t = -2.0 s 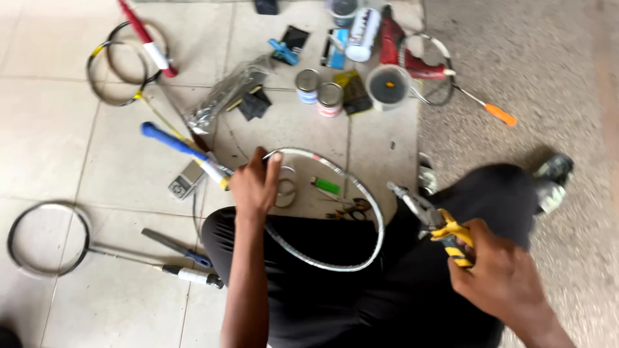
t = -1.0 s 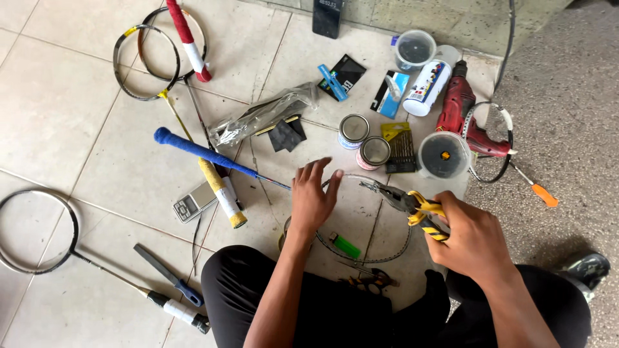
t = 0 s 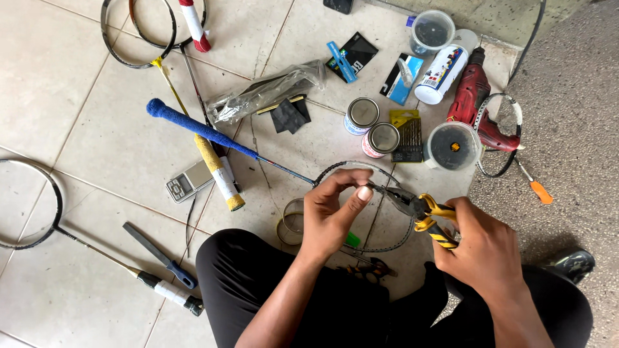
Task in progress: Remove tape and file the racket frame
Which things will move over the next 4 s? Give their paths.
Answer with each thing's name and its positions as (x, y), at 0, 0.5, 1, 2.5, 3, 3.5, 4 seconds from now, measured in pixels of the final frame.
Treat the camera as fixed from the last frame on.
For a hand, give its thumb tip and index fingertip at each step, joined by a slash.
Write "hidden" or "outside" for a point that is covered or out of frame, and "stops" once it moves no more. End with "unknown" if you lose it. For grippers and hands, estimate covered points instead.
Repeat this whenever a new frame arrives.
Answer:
badminton racket with blue grip: (308, 181) (308, 181) (308, 181) (314, 183) (313, 207) (335, 291) (339, 285)
large yellow and black pliers: (422, 210) (448, 207) (459, 208) (420, 200) (426, 219) stops
small grey tape scrap: (377, 188) (354, 178) (379, 181) (343, 156) stops
left hand: (369, 191)/(366, 183) (334, 175)/(339, 167) (365, 194)/(359, 190) (339, 157)/(343, 152) (345, 197)/(352, 176) outside/(377, 297) outside/(367, 294)
right hand: (443, 236)/(449, 213) (457, 233)/(459, 196) (446, 234)/(456, 196) (411, 220)/(430, 200) (505, 315)/(488, 293) outside/(486, 331) outside

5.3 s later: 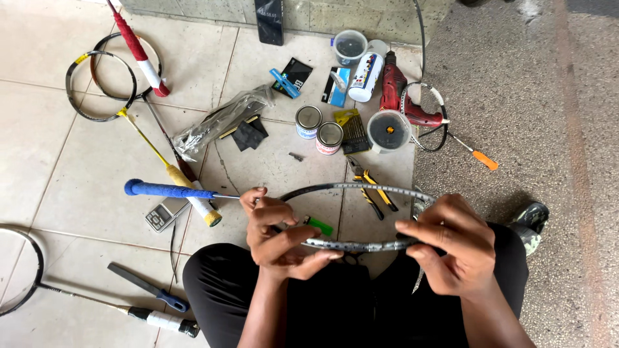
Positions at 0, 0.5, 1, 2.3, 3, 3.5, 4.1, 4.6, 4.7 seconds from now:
badminton racket with blue grip: (282, 202) (283, 196) (294, 176) (279, 176) (273, 189) (281, 187) (279, 178) (275, 178) (272, 176)
left hand: (335, 255)/(318, 232) (320, 237)/(311, 203) (372, 215)/(361, 221) (337, 243)/(348, 236) (330, 217)/(321, 223) (285, 190)/(279, 205) (279, 186)/(275, 177) (256, 180)/(259, 176) (245, 182)/(254, 181)
right hand: (412, 249)/(399, 225) (407, 214)/(399, 201) (415, 159)/(406, 150) (379, 154)/(376, 143) (380, 180)/(379, 172) (379, 157)/(378, 153) (384, 163)/(389, 150) (435, 198)/(431, 171) (413, 194)/(411, 175)

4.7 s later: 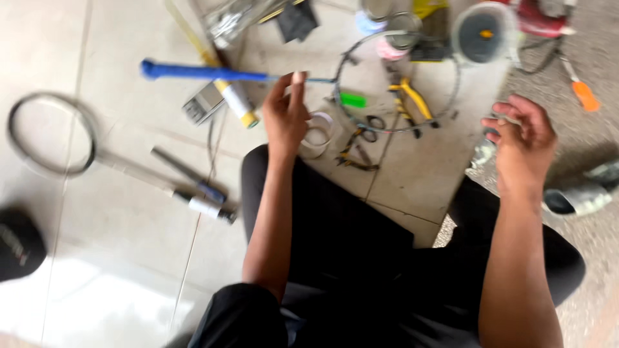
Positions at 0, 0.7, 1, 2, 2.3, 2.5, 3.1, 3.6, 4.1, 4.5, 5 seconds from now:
masking tape rolls: (315, 134) (314, 122) (280, 23) outside outside stops
black-handled scissors: (366, 127) (366, 127) (366, 127) (366, 127) (366, 127) (366, 127) (359, 120) (376, 149) (399, 148) (385, 120) (346, 81)
small yellow and black cutters: (352, 157) (352, 157) (352, 157) (352, 157) (352, 157) (352, 157) (356, 151) (343, 152) (334, 131) (327, 128) (324, 98)
left hand: (298, 77)/(308, 78) (322, 142)/(322, 137) (296, 52)/(291, 29) outside (349, 5)/outside (343, 98)/(334, 102) (357, 142)/(347, 135) (340, 150)/(323, 142) (321, 137)/(312, 131) (335, 142)/(322, 134) (341, 75)/(319, 86)
right hand: (500, 123)/(508, 99) (366, 159)/(370, 139) (372, 134)/(376, 117) (369, 123)/(371, 110) (428, 99)/(429, 81) (419, 113)/(416, 104) (380, 134)/(380, 112) (371, 156)/(388, 146) (395, 170)/(419, 152) (389, 149)/(397, 129) (344, 114)/(359, 77)

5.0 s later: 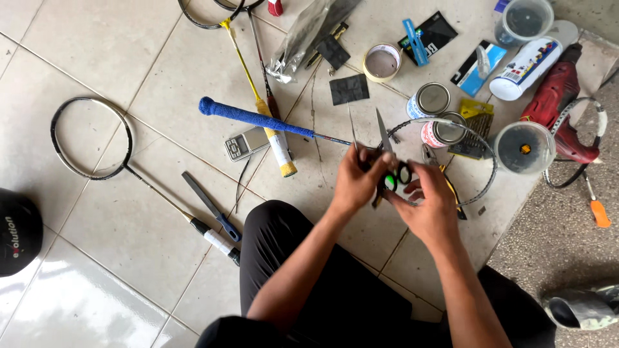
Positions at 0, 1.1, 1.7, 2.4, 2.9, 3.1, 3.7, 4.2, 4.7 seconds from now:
badminton racket with blue grip: (348, 144) (348, 144) (348, 144) (348, 144) (374, 155) (424, 194) (439, 274) (429, 269) (440, 280)
large yellow and black pliers: (440, 177) (440, 177) (440, 177) (440, 177) (440, 177) (440, 177) (440, 177) (416, 155) (411, 154)
flat metal file with blue handle: (212, 206) (212, 206) (219, 195) (454, 184) (529, 248) (604, 274) (570, 302) (555, 300) (547, 302)
black-handled scissors: (392, 159) hidden (339, 97) stops
small yellow and black cutters: (372, 174) (327, 108) stops
left hand: (393, 157)/(368, 161) (318, 111)/(317, 93) (246, 217)/(234, 209) (434, 209)/(459, 196) (385, 164)/(385, 148) (430, 202)/(442, 189) (443, 264)/(436, 255) (417, 193)/(431, 180) (496, 263)/(509, 259)
right hand: (386, 191)/(409, 162) (397, 191)/(399, 184) (303, 204)/(307, 188) (451, 198)/(453, 183) (496, 264)/(489, 284) (537, 273)/(538, 291) (542, 324)/(536, 313) (530, 319)/(524, 309) (519, 321)/(518, 318)

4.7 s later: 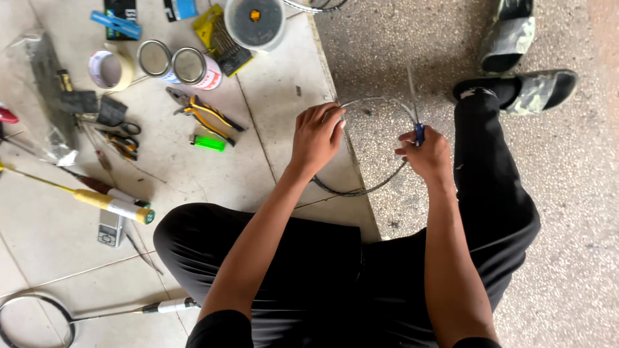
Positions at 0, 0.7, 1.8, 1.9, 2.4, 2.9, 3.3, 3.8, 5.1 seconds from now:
badminton racket with blue grip: (314, 180) (313, 161) (309, 152) (309, 153) (308, 152) (308, 152) (308, 153) (306, 152) (310, 160)
flat metal file with blue handle: (414, 106) (374, 92) (351, 76) (358, 65) (363, 113) (369, 105) (353, 64) (360, 110) (387, 66)
left hand: (343, 122)/(345, 110) (343, 106)/(351, 98) (338, 102)/(348, 95) (338, 102)/(348, 95) (337, 102)/(347, 95) (338, 104)/(347, 95) (339, 101)/(347, 96) (337, 103)/(347, 94) (349, 100)/(349, 97)
right hand: (407, 143)/(404, 141) (383, 136)/(385, 113) (363, 112)/(357, 92) (367, 108)/(363, 86) (371, 148)/(366, 125) (377, 143)/(373, 119) (366, 106)/(360, 83) (369, 146)/(364, 124) (382, 98)/(395, 102)

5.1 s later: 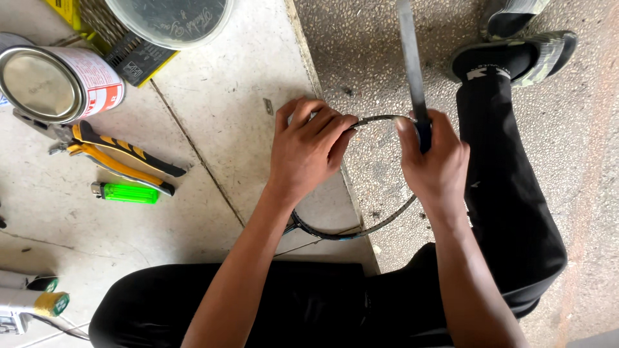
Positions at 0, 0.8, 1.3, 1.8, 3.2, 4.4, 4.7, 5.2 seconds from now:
badminton racket with blue grip: (298, 222) (298, 222) (298, 222) (299, 223) (297, 224) (294, 228) (301, 229) (259, 244)
flat metal file with blue handle: (414, 77) (363, 103) (369, 137) (379, 158) (371, 139) (449, 97) (428, 153) (516, 183)
left hand: (350, 125)/(351, 123) (347, 125)/(352, 126) (345, 125)/(353, 125) (347, 126)/(352, 126) (346, 123)/(352, 126) (345, 131)/(344, 123) (350, 121)/(347, 120) (315, 102)/(307, 72)
right hand: (397, 120)/(411, 121) (373, 150)/(367, 115) (378, 179)/(370, 148) (396, 200)/(382, 167) (377, 179)/(376, 147) (448, 152)/(450, 123) (412, 211)/(418, 195) (491, 238)/(485, 223)

